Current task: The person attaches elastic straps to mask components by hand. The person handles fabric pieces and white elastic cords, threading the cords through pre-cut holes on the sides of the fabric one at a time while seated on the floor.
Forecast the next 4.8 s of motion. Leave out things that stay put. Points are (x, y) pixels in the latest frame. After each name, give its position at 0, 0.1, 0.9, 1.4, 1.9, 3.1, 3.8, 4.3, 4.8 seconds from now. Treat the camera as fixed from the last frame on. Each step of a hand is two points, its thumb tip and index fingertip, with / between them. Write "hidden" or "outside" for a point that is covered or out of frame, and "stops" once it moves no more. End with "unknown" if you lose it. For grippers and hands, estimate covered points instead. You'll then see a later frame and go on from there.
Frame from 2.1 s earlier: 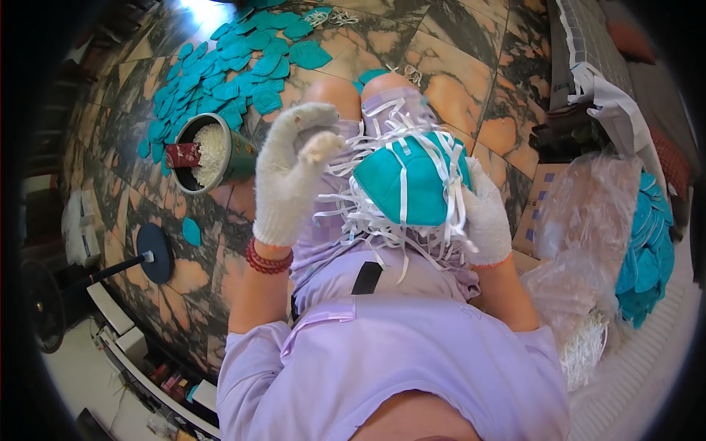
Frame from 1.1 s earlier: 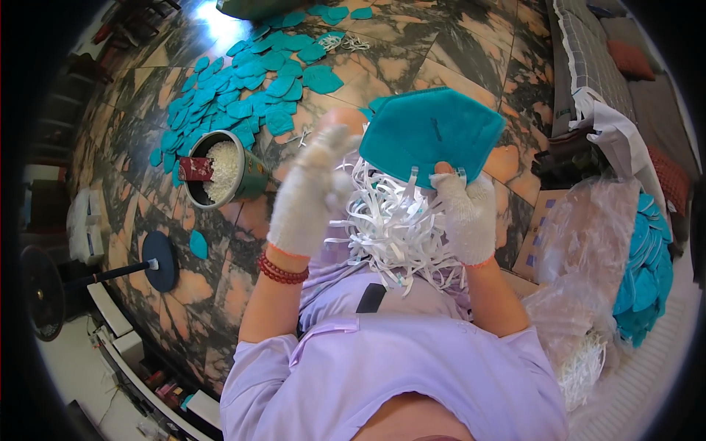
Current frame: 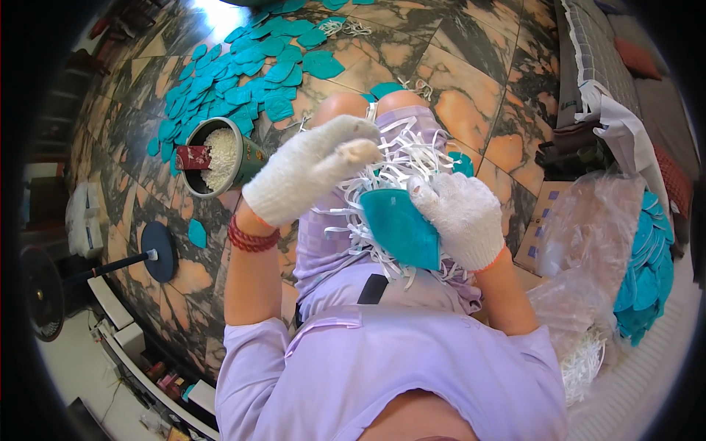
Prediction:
teal folded mask: (399, 227) (401, 230) (309, 139) (303, 129) (279, 135) hidden hidden hidden hidden
large bundle of white elastic straps: (403, 176) (403, 176) (403, 176) (403, 192) (520, 180) (391, 211) stops
small bunch of teal masks: hidden hidden hidden hidden hidden (460, 158) (478, 165) (447, 175) (409, 107)
left hand: (372, 145)/(379, 138) (404, 170)/(403, 155) (268, 81)/(283, 89) (280, 112)/(282, 117) (258, 134)/(261, 135) (297, 106)/(306, 110) (345, 127)/(342, 136) (341, 125)/(339, 132) (404, 94)/(406, 93)
right hand: (430, 209)/(416, 190) (426, 204)/(414, 184) (380, 298)/(366, 277) (379, 204)/(360, 182) (526, 216)/(506, 210) (485, 164)/(485, 160) (473, 175)/(479, 170) (438, 175)/(444, 169) (422, 99)/(420, 104)

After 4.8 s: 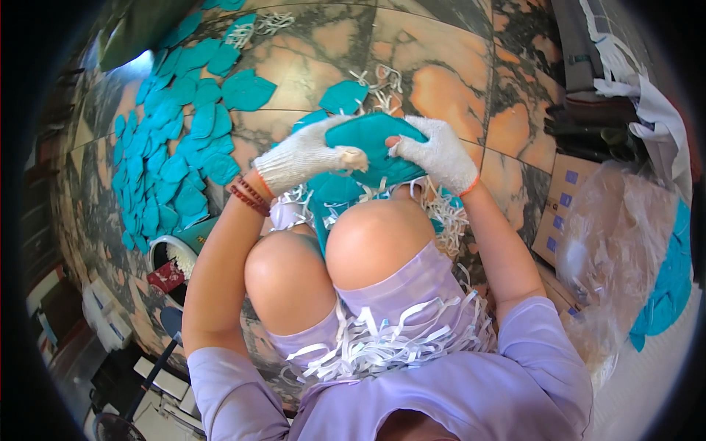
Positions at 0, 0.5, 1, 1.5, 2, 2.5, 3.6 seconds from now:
small bunch of teal masks: (375, 149) (330, 75) (326, 121) (343, 76) (383, 60) (315, 233) (510, 194)
left hand: (362, 156)/(364, 130) (328, 128)/(335, 136) (240, 80)/(233, 93) (370, 154)/(351, 110) (343, 142)/(355, 150) (229, 118)/(228, 123) (382, 398)/(383, 373)
right hand: (391, 144)/(390, 142) (345, 79)/(343, 94) (305, 196)/(306, 176) (336, 132)/(351, 93) (382, 94)/(379, 77) (297, 289)/(318, 257) (478, 244)/(466, 222)

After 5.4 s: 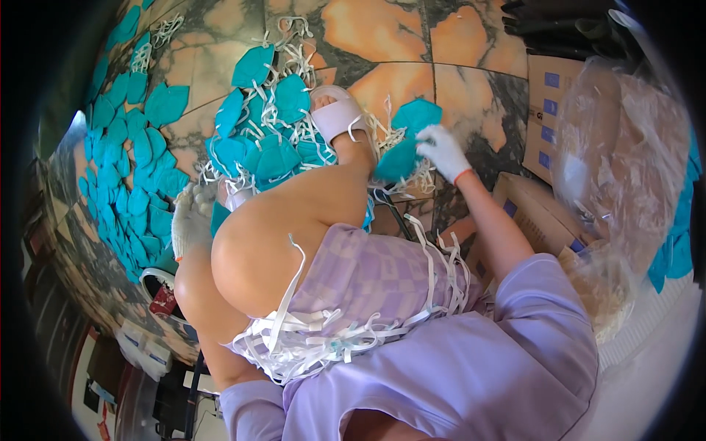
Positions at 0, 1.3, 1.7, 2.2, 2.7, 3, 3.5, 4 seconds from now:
small bunch of teal masks: (406, 143) (263, 60) (198, 26) (236, 89) (295, 117) outside (312, 236) outside
left hand: (183, 193)/(188, 187) (167, 198)/(156, 108) (134, 147)/(167, 136) (115, 151)/(117, 172) (126, 128)/(131, 123) (132, 159)/(173, 203) (71, 155)/(75, 152) (162, 90)/(205, 71)
right hand: (418, 148)/(420, 140) (295, 58)/(284, 2) (133, 142)/(145, 114) (167, 225)/(194, 207) (222, 302)/(243, 261) (164, 57)/(183, 68) (282, 336)/(266, 316) (208, 140)/(223, 101)

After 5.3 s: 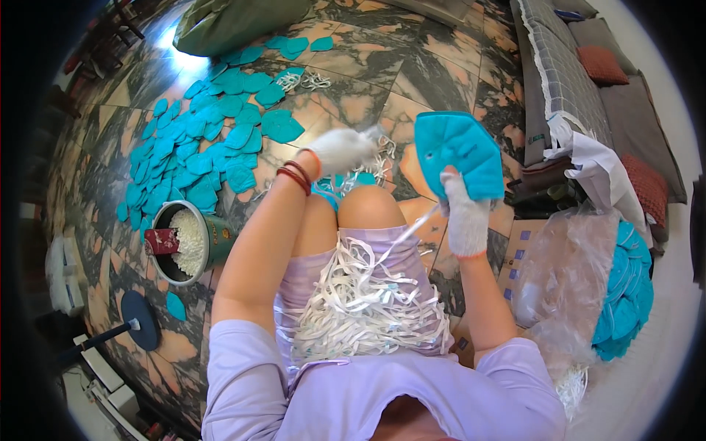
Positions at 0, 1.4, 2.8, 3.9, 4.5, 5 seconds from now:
small bunch of teal masks: (459, 154) (238, 85) hidden hidden hidden hidden
small tangle of white straps: (316, 82) (316, 82) (316, 82) (316, 82) (316, 82) (335, 98)
teal mask with white straps: (289, 79) (289, 79) (289, 79) (289, 79) (289, 79) (317, 90)
left hand: (358, 156)/(355, 148) (229, 153)/(240, 144) (295, 180)/(297, 185) (188, 214)/(194, 211) (269, 111)/(264, 101) (324, 107)/(323, 105)
right hand: (442, 177)/(442, 173) (484, 195)/(484, 195) (385, 112)/(387, 111) (334, 138)/(333, 130) (363, 140)/(360, 115) (362, 140)/(360, 113)

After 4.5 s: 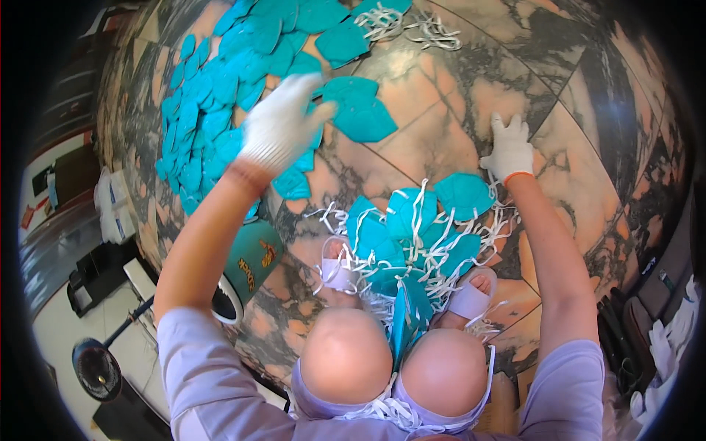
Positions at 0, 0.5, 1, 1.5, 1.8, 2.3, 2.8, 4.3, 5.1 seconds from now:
small tangle of white straps: (434, 32) (464, 65) (437, 235) hidden hidden hidden hidden hidden hidden
teal mask with white straps: (381, 17) (433, 41) hidden hidden hidden hidden hidden hidden hidden
flat teal mask piece: (291, 183) (291, 183) (291, 183) (291, 183) (328, 192) hidden hidden hidden hidden
stack of teal masks with straps: hidden hidden (433, 193) (417, 192) (435, 192) (438, 191) (457, 246) (441, 274) outside
left hand: (326, 108)/(317, 82) (440, 79)/(440, 72) (422, 247)/(430, 238) (330, 187)/(316, 170) (326, 187)/(312, 175) (313, 202)/(304, 198) (322, 252)/(317, 247) (342, 291)/(340, 282) outside
right hand: (489, 160)/(498, 114) (488, 159)/(498, 109) (476, 157)/(483, 137) (449, 219)/(444, 210) (448, 175)/(449, 167) (453, 195)/(463, 180) (475, 258)/(473, 248) (447, 283)/(457, 272) outside

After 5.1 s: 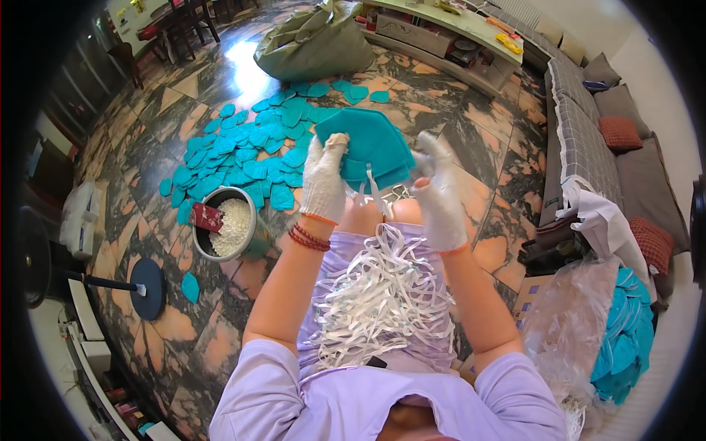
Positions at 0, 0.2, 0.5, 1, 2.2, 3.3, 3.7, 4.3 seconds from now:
stack of teal masks with straps: (366, 149) (399, 159) (395, 165) (422, 167) (456, 204) (481, 213) (405, 209) (438, 203)
left hand: (344, 141)/(346, 138) (374, 165)/(371, 153) (371, 181)/(366, 161) (375, 216)/(356, 187) (388, 212)/(404, 233) (397, 278)/(396, 251) (403, 243)/(394, 215) (405, 242)/(395, 228)
right hand: (405, 176)/(415, 142) (387, 183)/(390, 161) (384, 186)/(382, 171) (411, 188)/(410, 173) (447, 223)/(438, 211) (489, 232)/(463, 220) (390, 263)/(405, 242) (433, 217)/(431, 208)

